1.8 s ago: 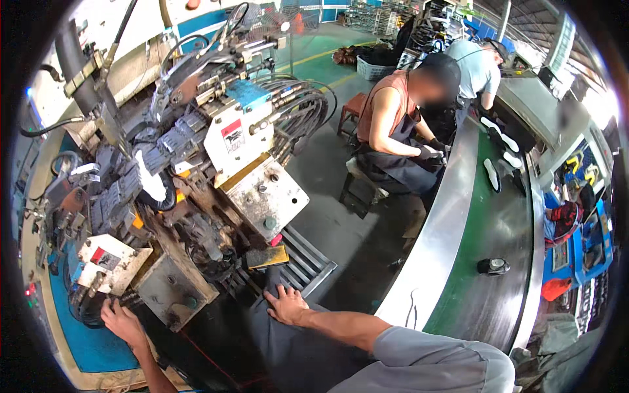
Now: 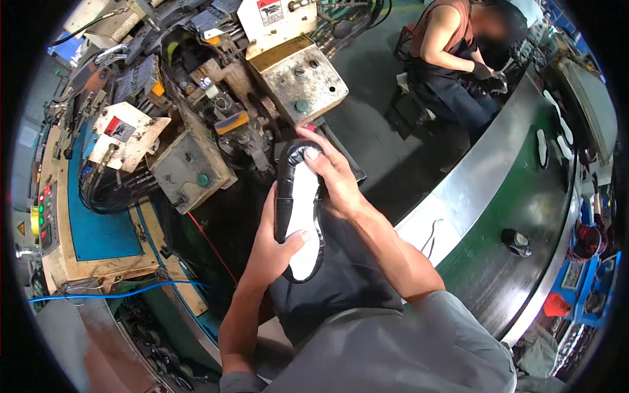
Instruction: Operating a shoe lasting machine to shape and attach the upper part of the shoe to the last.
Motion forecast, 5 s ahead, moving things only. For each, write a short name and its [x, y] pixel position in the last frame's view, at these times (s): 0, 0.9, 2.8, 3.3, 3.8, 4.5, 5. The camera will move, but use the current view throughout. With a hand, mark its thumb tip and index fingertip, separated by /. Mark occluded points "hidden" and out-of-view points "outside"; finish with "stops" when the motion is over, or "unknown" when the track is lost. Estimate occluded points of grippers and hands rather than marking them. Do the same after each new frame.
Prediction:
black shoe on last with white insole: [300, 211] [408, 228] [428, 240] [428, 238] [422, 233] [355, 249] [222, 283]
metal lasting pliers: [430, 239] [430, 244] [455, 219] [444, 217] [443, 234] [444, 244] [444, 244]
left hand: [302, 237]/[283, 188] [385, 242]/[381, 210] [406, 247]/[403, 226] [407, 245]/[403, 223] [393, 241]/[401, 233] [338, 289]/[332, 265] [258, 294]/[220, 273]
right hand: [306, 155]/[298, 133] [426, 244]/[437, 239] [444, 226]/[437, 234] [441, 231]/[446, 220] [434, 243]/[443, 237] [365, 266]/[342, 227] [300, 196]/[297, 196]

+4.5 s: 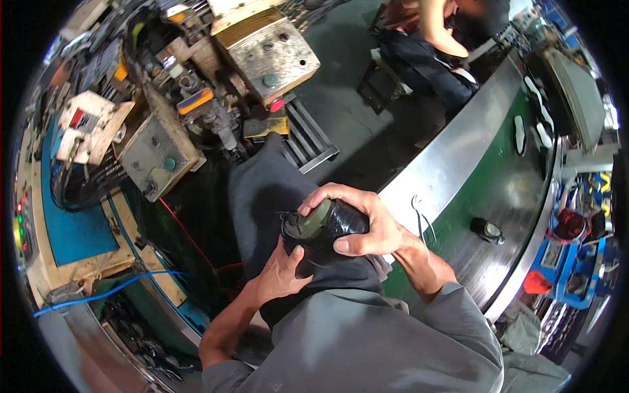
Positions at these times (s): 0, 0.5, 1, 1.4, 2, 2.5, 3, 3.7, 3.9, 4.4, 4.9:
black shoe on last with white insole: [324, 232] [212, 256] [185, 351] [199, 367] hidden hidden hidden hidden hidden hidden hidden
black shoe on last with white insole: [487, 231] [487, 231] [487, 231] [487, 231] [487, 231] [487, 231] [487, 231] [458, 244] [435, 224] [283, 237] [286, 233]
left hand: [313, 271]/[304, 247] [233, 281]/[193, 262] [204, 345]/[189, 347] [219, 363]/[203, 362] [206, 347]/[200, 345] [276, 190]/[282, 181] [238, 191]/[243, 183] [327, 182]/[331, 168] [379, 181]/[374, 148] [266, 187]/[264, 172] [267, 184]/[268, 173]
right hand: [337, 248]/[311, 207] [267, 176]/[265, 175] [275, 182]/[277, 180] [272, 177]/[276, 176] [281, 191]/[279, 184] [433, 214]/[434, 210] [476, 252]/[489, 237] [467, 236]/[464, 233] [452, 209]/[422, 199] [282, 194]/[290, 178] [279, 195]/[283, 169]

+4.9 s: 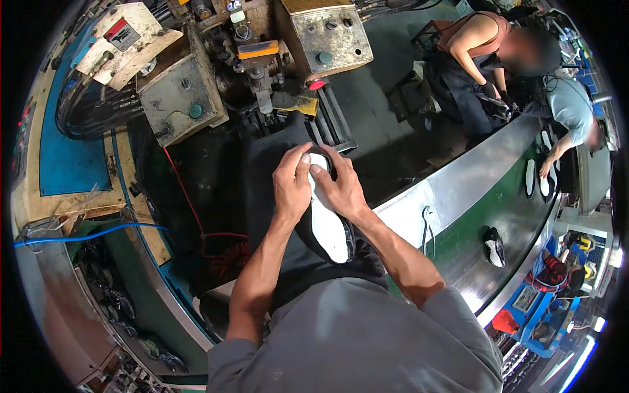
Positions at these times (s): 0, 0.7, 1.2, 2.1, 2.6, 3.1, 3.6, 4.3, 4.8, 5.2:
black shoe on last with white insole: [327, 208] [335, 207] [326, 188] outside [231, 8] [227, 2] outside outside outside outside
left hand: [305, 156]/[308, 145] [320, 170]/[311, 150] [300, 144]/[300, 136] [274, 151]/[268, 139] [273, 152]/[269, 142] [267, 155]/[264, 144] [266, 156]/[264, 144] [263, 156]/[263, 142] [246, 154]/[248, 142] [194, 157]/[197, 151]
right hand: [314, 170]/[323, 146] [335, 167]/[339, 155] [343, 241]/[321, 220] [253, 52]/[237, 17] [242, 64]/[228, 29] [237, 51]/[223, 22] outside [202, 0]/outside [426, 254]/[425, 255] [472, 272]/[488, 258]

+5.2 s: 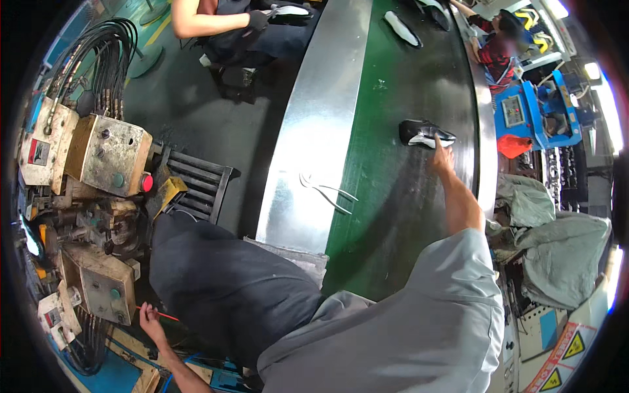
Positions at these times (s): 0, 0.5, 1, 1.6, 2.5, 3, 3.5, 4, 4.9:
black shoe on last with white insole: [31, 239] [31, 239] [31, 239] [31, 239] [31, 239] [31, 239] [31, 239] [31, 239] [59, 251]
black shoe on last with white insole: [427, 135] [421, 134] [381, 187] [186, 315] [189, 305] [196, 296] [158, 349] [172, 345] [104, 283]
left hand: [147, 307]/[145, 300] [158, 344]/[161, 342] [183, 238]/[182, 224] [153, 287]/[143, 277] [157, 282]/[150, 265] [180, 274]/[166, 261] [181, 373]/[141, 323] [200, 342]/[164, 329] [64, 247]/[68, 235]
right hand: [433, 160]/[437, 133] [420, 147]/[421, 123] [379, 183]/[395, 169] [170, 291]/[166, 259] [175, 274]/[171, 252] [182, 258]/[180, 245] [225, 304]/[185, 270] [224, 292]/[188, 277] [189, 269]/[156, 259]

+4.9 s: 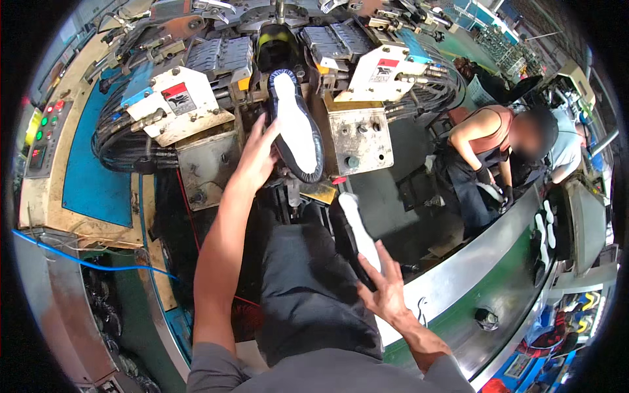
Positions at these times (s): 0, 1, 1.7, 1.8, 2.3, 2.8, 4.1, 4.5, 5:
black shoe on last with white insole: [295, 126] [254, 274] [269, 267] [270, 269] [271, 260] [276, 246] [197, 348] [157, 392] hidden
black shoe on last with white insole: [360, 239] [296, 127] [289, 117] [291, 115] [279, 77] [273, 63] [285, 65] stops
left hand: [280, 122]/[278, 118] [249, 270]/[254, 261] [261, 260]/[260, 251] [259, 260]/[261, 251] [263, 260]/[259, 252] [271, 263]/[264, 256] [205, 338]/[191, 329] [179, 392]/[170, 385] [203, 291]/[203, 280]
right hand: [360, 285]/[359, 258] [301, 190]/[323, 153] [282, 186]/[274, 153] [284, 162]/[277, 130] [274, 108]/[270, 83] [267, 79]/[266, 59] [281, 277]/[277, 269] [295, 279]/[292, 276] [348, 272]/[343, 265]

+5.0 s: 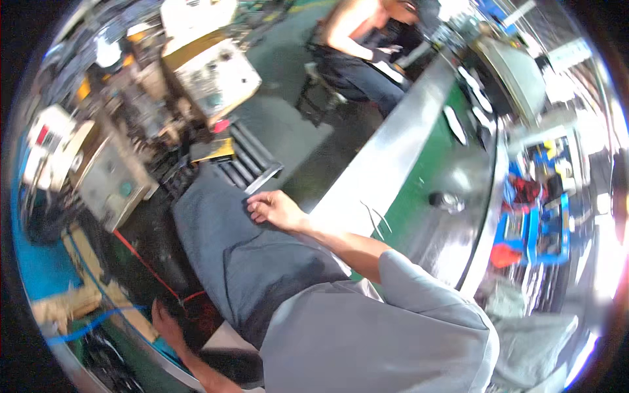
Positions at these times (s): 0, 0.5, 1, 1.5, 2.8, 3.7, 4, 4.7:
black shoe on last with white insole: [447, 202] [447, 202] [437, 198] [416, 238] [243, 234] [250, 234] [246, 235] [230, 217]
left hand: [160, 309]/[154, 299] [196, 226]/[197, 216] [161, 249]/[162, 242] [241, 209]/[245, 200] [216, 199]/[215, 186] [217, 214]/[223, 199] [224, 212]/[211, 201] [200, 204]/[198, 199]
right hand: [254, 205]/[248, 203] [435, 209]/[439, 196] [428, 206]/[434, 196] [417, 231]/[418, 232] [228, 205]/[229, 184] [244, 195]/[237, 193] [239, 225]/[240, 191] [277, 262]/[247, 247]

